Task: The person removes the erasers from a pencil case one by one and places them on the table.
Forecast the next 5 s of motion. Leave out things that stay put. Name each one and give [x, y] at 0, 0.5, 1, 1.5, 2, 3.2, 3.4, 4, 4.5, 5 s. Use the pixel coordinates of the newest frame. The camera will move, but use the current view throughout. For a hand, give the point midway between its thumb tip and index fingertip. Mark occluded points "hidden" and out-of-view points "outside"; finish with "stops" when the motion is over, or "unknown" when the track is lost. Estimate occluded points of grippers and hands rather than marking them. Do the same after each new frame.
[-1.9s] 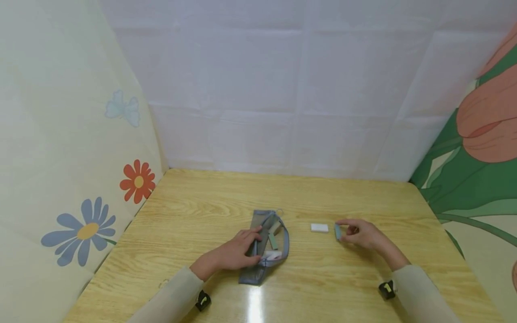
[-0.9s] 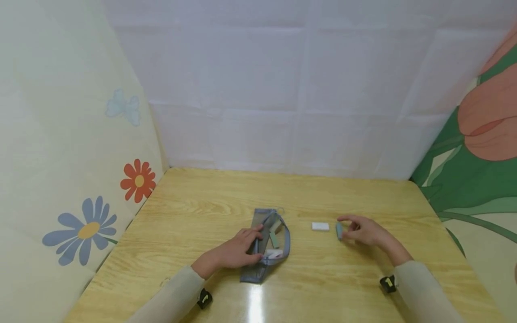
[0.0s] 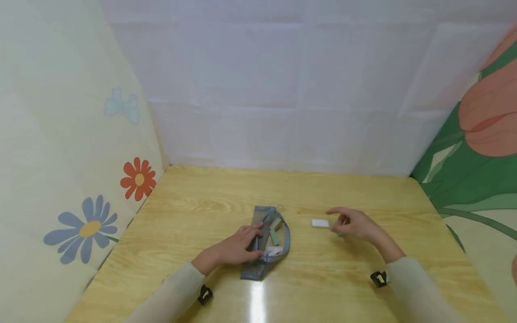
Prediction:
right hand: [320, 220] [308, 224] [298, 226] [291, 229] [284, 231] [272, 237] [270, 237] [267, 238] stops

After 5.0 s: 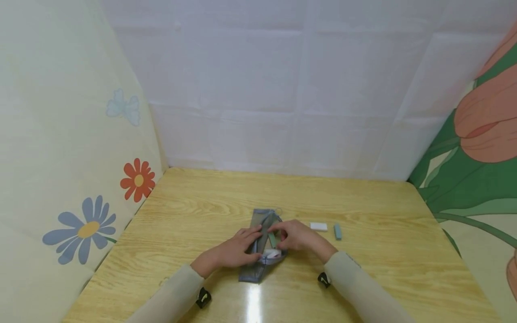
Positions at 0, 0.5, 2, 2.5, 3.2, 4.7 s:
green eraser: [273, 240] [274, 240] [289, 236] [303, 235] [321, 240] [339, 248]
right hand: [264, 240] [263, 240] [281, 235] [294, 235] [312, 239] [330, 248]

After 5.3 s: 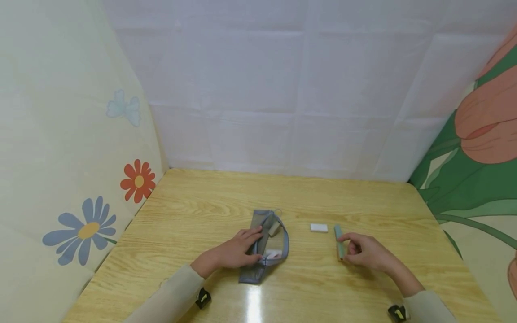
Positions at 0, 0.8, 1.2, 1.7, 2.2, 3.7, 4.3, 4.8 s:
right hand: [331, 250] [332, 252] [332, 252] [331, 251] [326, 247] [301, 241] [293, 241] [286, 242]

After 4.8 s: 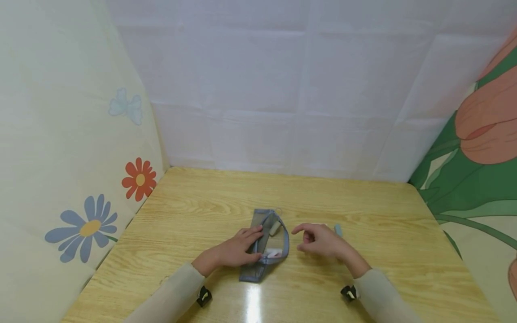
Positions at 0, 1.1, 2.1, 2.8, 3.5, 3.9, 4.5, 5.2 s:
right hand: [286, 241] [273, 245] [269, 249] [267, 251] [267, 254] [267, 254] [267, 253] [271, 249]

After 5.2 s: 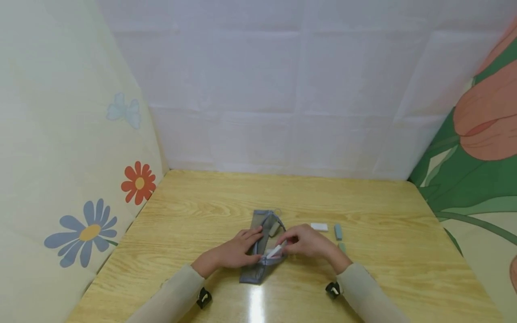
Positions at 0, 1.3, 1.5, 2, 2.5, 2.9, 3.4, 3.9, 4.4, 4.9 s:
long thin white eraser: [275, 250] [290, 240] [294, 238] [303, 237] [313, 232] [322, 230] [332, 229] [338, 229] [343, 229] [348, 228]
right hand: [271, 250] [287, 238] [290, 238] [299, 235] [310, 230] [319, 229] [329, 227] [336, 228] [341, 226] [345, 227]

